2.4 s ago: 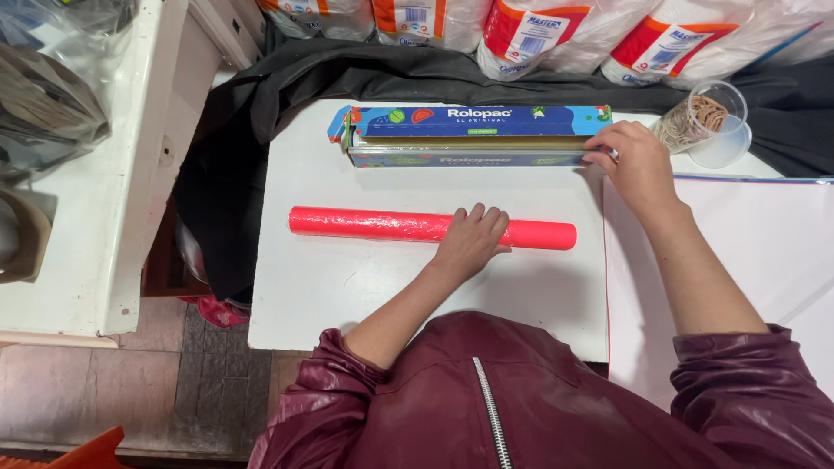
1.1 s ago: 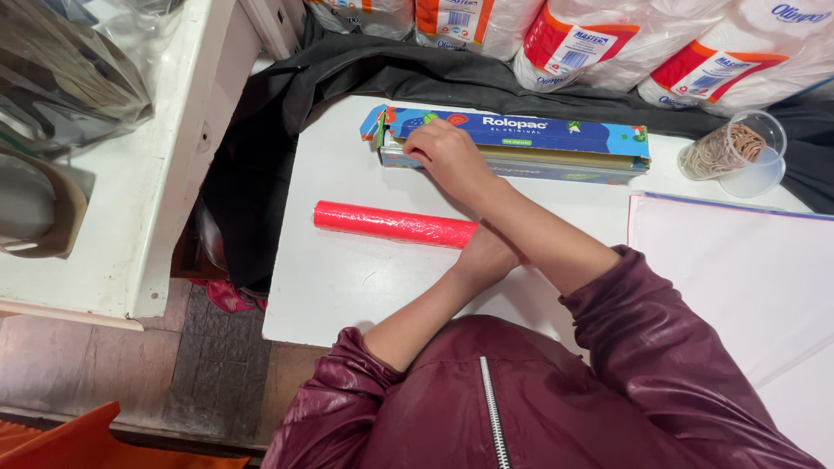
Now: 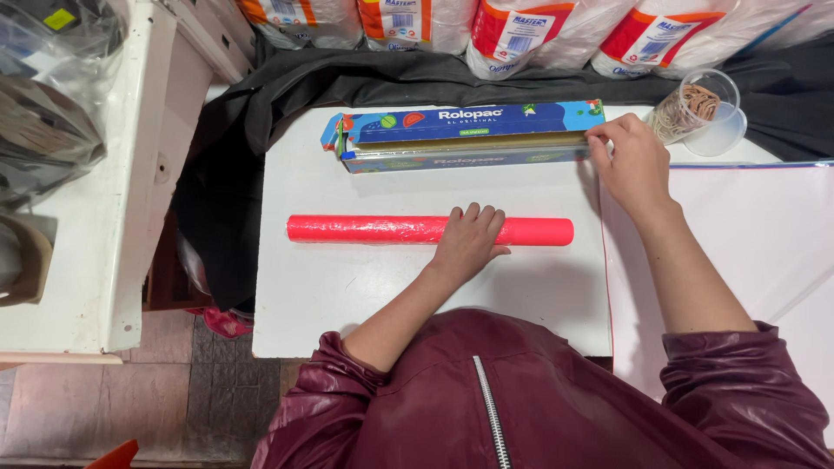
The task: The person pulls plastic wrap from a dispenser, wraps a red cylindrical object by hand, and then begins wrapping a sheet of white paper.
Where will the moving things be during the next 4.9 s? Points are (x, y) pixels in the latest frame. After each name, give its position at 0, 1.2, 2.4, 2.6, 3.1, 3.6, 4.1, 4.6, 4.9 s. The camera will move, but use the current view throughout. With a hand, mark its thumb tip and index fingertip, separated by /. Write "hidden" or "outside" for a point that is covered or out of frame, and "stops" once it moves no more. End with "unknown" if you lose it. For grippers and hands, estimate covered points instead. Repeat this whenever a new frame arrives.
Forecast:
clear plastic wrap sheet: hidden (479, 144) (479, 147) (479, 146) (480, 148) (480, 147) (479, 129) (483, 119) (489, 102)
left hand: (506, 252)/(498, 215) (366, 145)/(354, 145) (358, 148)/(360, 153) (356, 150)/(359, 155) (371, 152)/(359, 157) (359, 149)/(358, 152) (354, 127)/(355, 132) (347, 114)/(353, 116) (340, 90)/(347, 96)
right hand: (592, 140)/(592, 138) (600, 129)/(615, 147) (599, 132)/(601, 137) (598, 131)/(601, 137) (599, 131)/(601, 134) (600, 128)/(602, 132) (610, 112)/(611, 114) (624, 98)/(631, 109) (646, 72)/(645, 81)

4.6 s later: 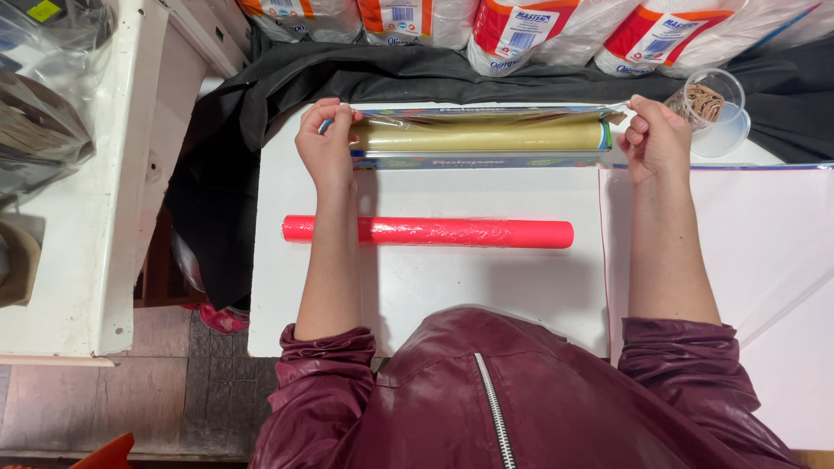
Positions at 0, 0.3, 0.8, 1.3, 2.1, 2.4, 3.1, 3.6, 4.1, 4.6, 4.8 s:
clear plastic wrap sheet: (487, 117) (494, 100) (506, 69) (514, 104) (483, 207) (485, 207) (497, 202) (492, 202) (498, 207) stops
left hand: (348, 110)/(354, 113) (341, 86)/(348, 92) (325, 34)/(331, 43) (325, 95)/(332, 104) (327, 254)/(330, 260) (343, 182)/(336, 155) (373, 155)/(366, 148) (350, 155)/(342, 145) (379, 196)/(363, 200) (369, 210)/(373, 210) (363, 206)/(365, 209)
right hand: (632, 97)/(639, 108) (656, 71)/(655, 81) (719, 18)/(712, 27) (734, 57)/(725, 73) (654, 253)/(658, 268) (652, 257)/(652, 265) (652, 257)/(652, 265) (653, 257)/(652, 263) (658, 253)/(660, 259) (665, 243)/(665, 252) (669, 230)/(666, 241)

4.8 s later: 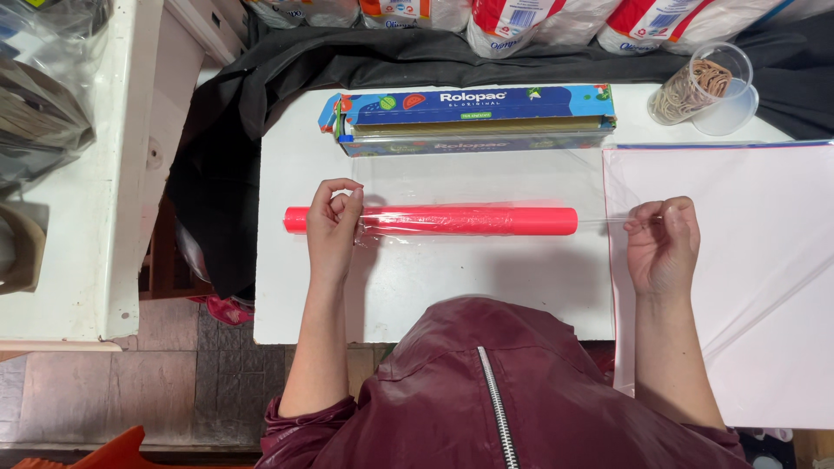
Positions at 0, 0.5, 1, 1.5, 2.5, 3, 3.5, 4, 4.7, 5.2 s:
clear plastic wrap sheet: (493, 191) (495, 181) (503, 100) (515, 60) (485, 219) (483, 221) (483, 222) (480, 221) (472, 228) (472, 228)
left hand: (359, 191)/(361, 194) (353, 171)/(350, 166) (343, 58)/(341, 49) (322, 9)/outside (371, 277)/(356, 240) (377, 281)/(378, 279) (373, 286)/(373, 290) (369, 284)/(368, 285) (329, 268)/(321, 258) (346, 176)/(342, 169)
right hand: (669, 209)/(666, 221) (674, 192)/(691, 194) (771, 56)/(736, 73) outside/(831, 2) (662, 284)/(651, 297) (626, 282)/(621, 297) (603, 282)/(593, 299) (607, 278)/(596, 303) (601, 290)/(613, 318) (429, 191)/(421, 179)

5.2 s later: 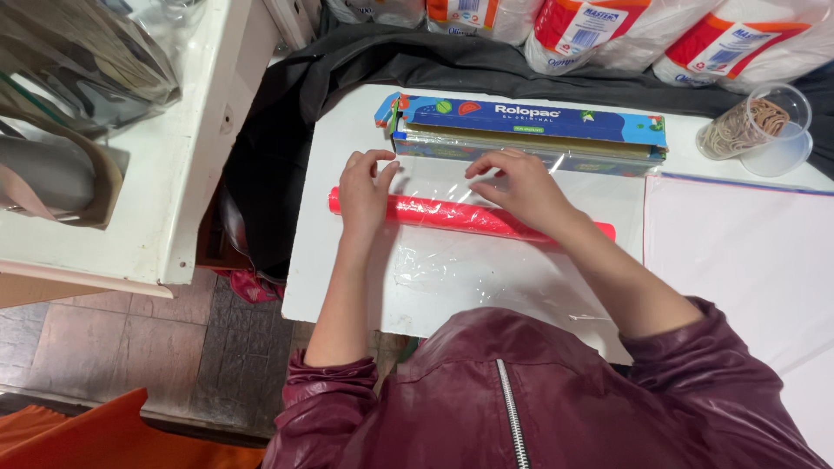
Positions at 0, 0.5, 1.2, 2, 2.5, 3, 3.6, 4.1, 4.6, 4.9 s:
small blue slide cutter: (399, 135) (396, 140) (408, 140) (531, 148) (619, 159) (662, 161) stops
left hand: (395, 166)/(393, 159) (408, 153)/(405, 157) (404, 153)/(403, 156) (404, 153)/(403, 153) (409, 151)/(408, 150) (410, 149)/(408, 148) (411, 149)/(410, 149) (404, 149)/(396, 148) (479, 241)/(487, 212) (461, 230)/(461, 195)
right hand: (475, 189)/(469, 176) (410, 145)/(407, 138) (416, 144)/(410, 138) (530, 154)/(526, 146) (614, 163)/(612, 156) (661, 170)/(659, 163) (666, 167)/(663, 160) (655, 181)/(671, 188) (565, 250)/(569, 224) (583, 248)/(599, 215)

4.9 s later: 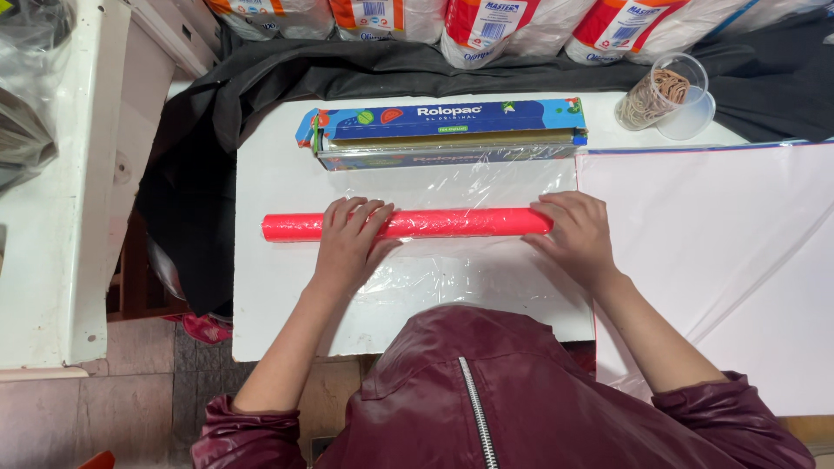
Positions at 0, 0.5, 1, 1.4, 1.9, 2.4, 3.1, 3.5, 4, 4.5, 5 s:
red cylindrical roll: (408, 224) (410, 221) (407, 230) (406, 230) (425, 229) (410, 238) (411, 215) (417, 212) (418, 199) stops
clear plastic wrap sheet: (459, 234) (460, 233) (461, 233) (461, 229) (487, 232) (470, 239) (462, 235) (465, 233) (471, 228) (470, 222) (468, 222)
left hand: (400, 240)/(394, 206) (389, 233)/(399, 209) (392, 239)/(402, 216) (391, 237)/(399, 217) (395, 251)/(403, 200) (380, 230)/(396, 233) (391, 204)/(403, 203) (394, 206)/(405, 190) (457, 227)/(466, 203) (456, 204)/(468, 191) (537, 221)/(560, 213)
right hand: (523, 238)/(532, 203) (506, 233)/(507, 204) (517, 235)/(517, 211) (532, 235)/(532, 212) (563, 242)/(556, 200) (616, 173)/(546, 194) (566, 246)/(583, 214) (562, 253)/(581, 219) (566, 251)/(589, 219) (570, 251)/(596, 218) (577, 248)/(611, 211)

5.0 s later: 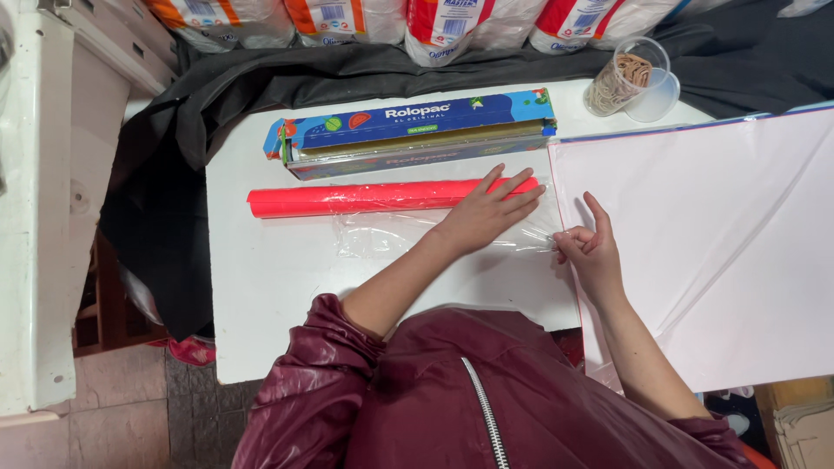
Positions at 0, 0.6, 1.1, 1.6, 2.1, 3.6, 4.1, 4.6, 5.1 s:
red cylindrical roll: (395, 197) (406, 196) (407, 192) (403, 188) (401, 188) (413, 217) (414, 233) stops
clear plastic wrap sheet: (447, 219) (452, 211) (455, 202) (453, 194) (456, 194) (461, 206) (467, 222) (461, 227) (470, 225)
left hand: (515, 213)/(537, 203) (468, 217)/(491, 203) (381, 211)/(378, 203) (367, 211)/(368, 211) (363, 189)/(360, 193) (373, 211)/(374, 214) (375, 224)/(379, 231) (381, 217)/(375, 234) (418, 234)/(415, 229)
right hand: (556, 236)/(587, 197) (577, 221)/(576, 205) (581, 221)/(577, 210) (570, 243)/(571, 197) (562, 209)/(573, 182) (542, 171)/(540, 176) (547, 192)/(545, 203) stops

